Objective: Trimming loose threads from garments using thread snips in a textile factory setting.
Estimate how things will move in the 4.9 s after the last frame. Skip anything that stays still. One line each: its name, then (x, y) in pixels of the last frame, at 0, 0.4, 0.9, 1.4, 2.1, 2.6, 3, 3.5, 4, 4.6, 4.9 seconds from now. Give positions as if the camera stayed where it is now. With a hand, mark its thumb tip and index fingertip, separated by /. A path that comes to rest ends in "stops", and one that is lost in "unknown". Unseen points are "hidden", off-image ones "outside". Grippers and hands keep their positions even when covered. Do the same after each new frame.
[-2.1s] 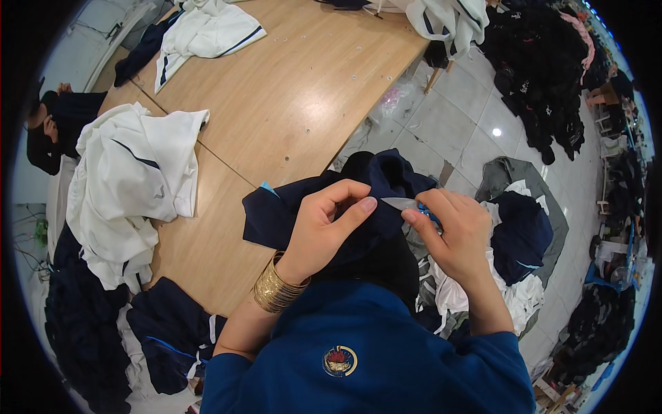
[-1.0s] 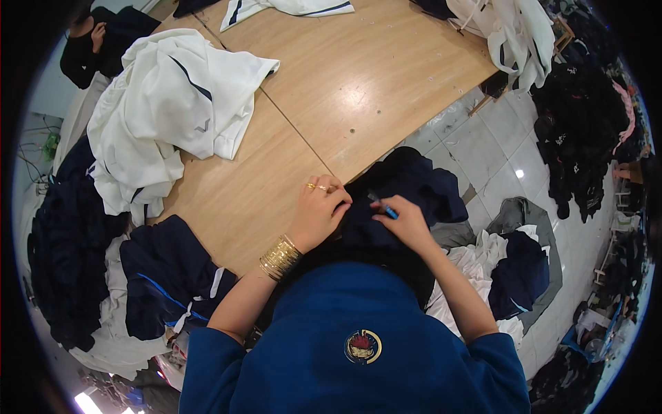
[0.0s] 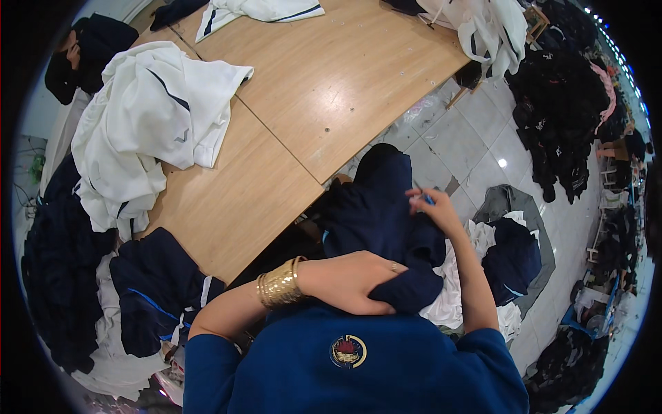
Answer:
navy garment with light blue trim: (385, 223) (368, 236) (359, 236) (369, 229) (271, 74) (242, 146) (245, 145) (261, 145) (235, 151) (223, 155) (215, 157)
blue-handled thread snips: (425, 197) (388, 195) (376, 193) (451, 173) hidden (380, 187) (368, 160) (346, 161) (316, 222) (332, 199) (316, 190)
left hand: (391, 314)/(402, 296) (390, 315)/(394, 299) (387, 315)/(386, 301) (391, 316)/(392, 302) (95, 98)/(109, 63) (155, 220)/(154, 201) (278, 169)/(276, 153) (239, 132)/(236, 131) (292, 199)/(310, 210) (257, 201)/(274, 194) (266, 208)/(276, 200)
right hand: (412, 203)/(409, 197) (373, 208)/(375, 194) (363, 207)/(365, 206) (429, 173)/(427, 169) (581, 32)/(568, 17) (372, 186)/(369, 179) (355, 159)/(357, 157) (328, 174)/(329, 164) (320, 211)/(306, 199) (317, 200)/(309, 182) (305, 200)/(319, 180)

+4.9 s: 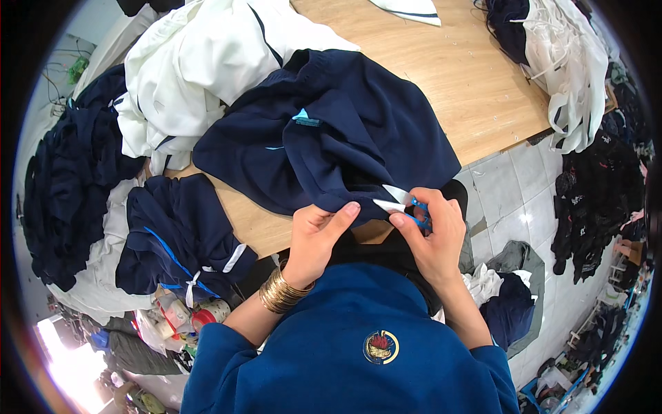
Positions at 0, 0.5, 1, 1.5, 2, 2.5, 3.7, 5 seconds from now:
blue-handled thread snips: (409, 207) (405, 227) (430, 201) (425, 214) (415, 220) (417, 219) (473, 224) (421, 218)
left hand: (352, 205)/(362, 200) (373, 221)/(377, 214) (374, 219)/(377, 209) (370, 218)/(374, 206) (368, 218)/(374, 208) (371, 219)/(376, 209) (374, 222)/(380, 212) (373, 216)/(380, 211)
right hand: (395, 212)/(413, 198) (383, 218)/(390, 200) (398, 198)/(399, 199) (414, 220)/(424, 210) (400, 226)/(417, 215) (402, 226)/(419, 215) (440, 218)/(436, 217) (407, 226)/(425, 210)

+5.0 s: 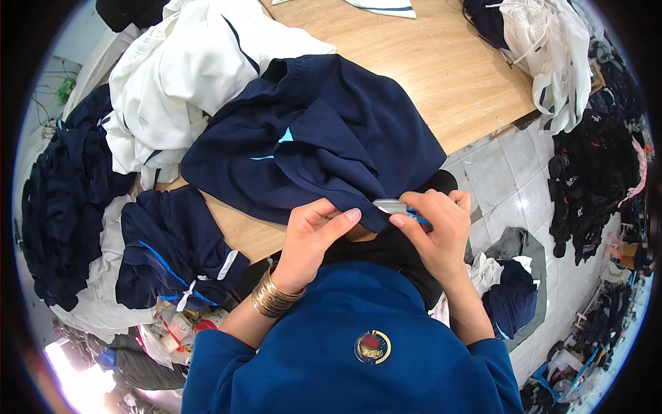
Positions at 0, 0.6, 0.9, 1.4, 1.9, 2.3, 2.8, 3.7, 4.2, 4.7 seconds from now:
navy garment with light blue trim: (313, 140) (311, 141) (308, 141) (309, 152) (310, 153) (307, 152) (311, 153) (312, 140) (291, 145) (289, 139)
blue-handled thread snips: (403, 210) (372, 235) (403, 180) (417, 170) (415, 187) (400, 176) (408, 175) (468, 115) (432, 139) (409, 135)
left hand: (354, 212)/(361, 206) (341, 200)/(354, 203) (352, 199)/(358, 161) (322, 177)/(319, 195) (291, 215)/(290, 214) (313, 192)/(317, 168) (277, 162)/(276, 155) (207, 144)/(206, 136) (332, 205)/(330, 190) (287, 162)/(290, 154)
right hand: (389, 220)/(407, 202) (368, 222)/(376, 197) (378, 188)/(375, 187) (389, 179)/(392, 184) (408, 188)/(409, 188) (385, 174)/(391, 160) (405, 171)/(406, 169) (449, 109)/(448, 106) (421, 140)/(420, 130) (390, 137)/(394, 131)

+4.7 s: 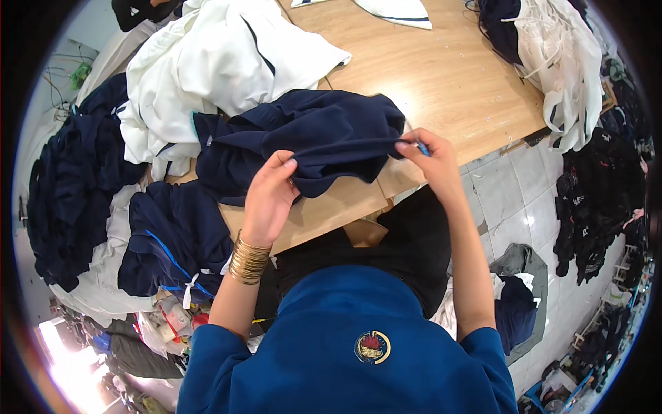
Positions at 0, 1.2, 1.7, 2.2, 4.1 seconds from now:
navy garment with light blue trim: (300, 143) (308, 151) (310, 152) (315, 151) (316, 148)
blue-handled thread snips: (418, 146) (412, 173) (424, 173) (436, 168) hidden
left hand: (297, 165)/(300, 158) (384, 213)/(380, 181) (392, 182)/(399, 167) (388, 156)/(390, 159) (387, 154)/(392, 163)
right hand: (400, 147)/(403, 142) (395, 177)/(401, 182) (407, 175)/(407, 187) (423, 166)/(432, 161) unknown

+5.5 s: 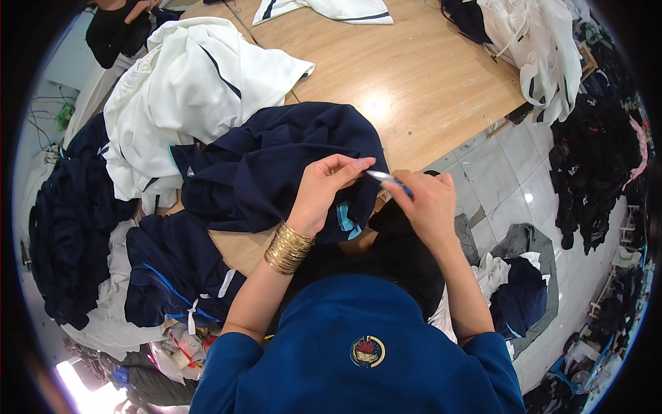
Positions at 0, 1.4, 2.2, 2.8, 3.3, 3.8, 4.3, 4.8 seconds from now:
navy garment with light blue trim: (287, 168) (255, 181) (250, 181) (254, 180) (257, 181) stops
blue-handled thread snips: (392, 181) (359, 170) (356, 198) (365, 192) (356, 207) stops
left hand: (360, 162)/(365, 168) (284, 207)/(294, 211) (311, 200)/(313, 186) (311, 199)/(312, 195) (308, 208)/(304, 209) (307, 209)/(304, 210) unknown
right hand: (388, 185)/(401, 177) (333, 188)/(333, 186) (330, 195)/(332, 185) (344, 209)/(355, 184) (343, 216)/(361, 199) unknown

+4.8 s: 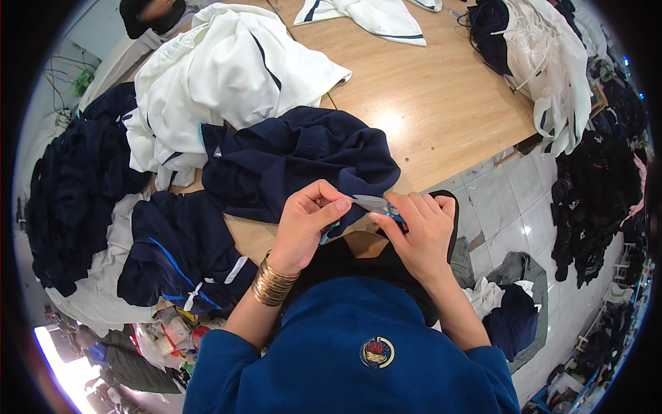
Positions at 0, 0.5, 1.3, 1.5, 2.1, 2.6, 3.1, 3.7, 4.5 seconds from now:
navy garment with light blue trim: (300, 166) (301, 170) (313, 180) (309, 181) (300, 170) stops
blue-handled thread snips: (385, 207) (401, 202) (447, 196) (441, 187) (388, 200) (398, 182) (396, 183) (403, 189) (424, 199)
left hand: (344, 203)/(341, 202) (378, 238)/(372, 231) (295, 180)/(295, 173) (308, 185)/(311, 178) (332, 193)/(331, 177) (337, 208)/(340, 187) (331, 206)/(342, 209) (325, 194)/(343, 199) (337, 193)/(349, 196)
right hand: (374, 213)/(392, 200) (377, 213)/(381, 210) (426, 198)/(429, 199) (428, 189)/(433, 181) (357, 210)/(360, 194) (367, 185)/(372, 197) (365, 186)/(370, 197) (379, 189)/(383, 187) (386, 200)/(389, 197)

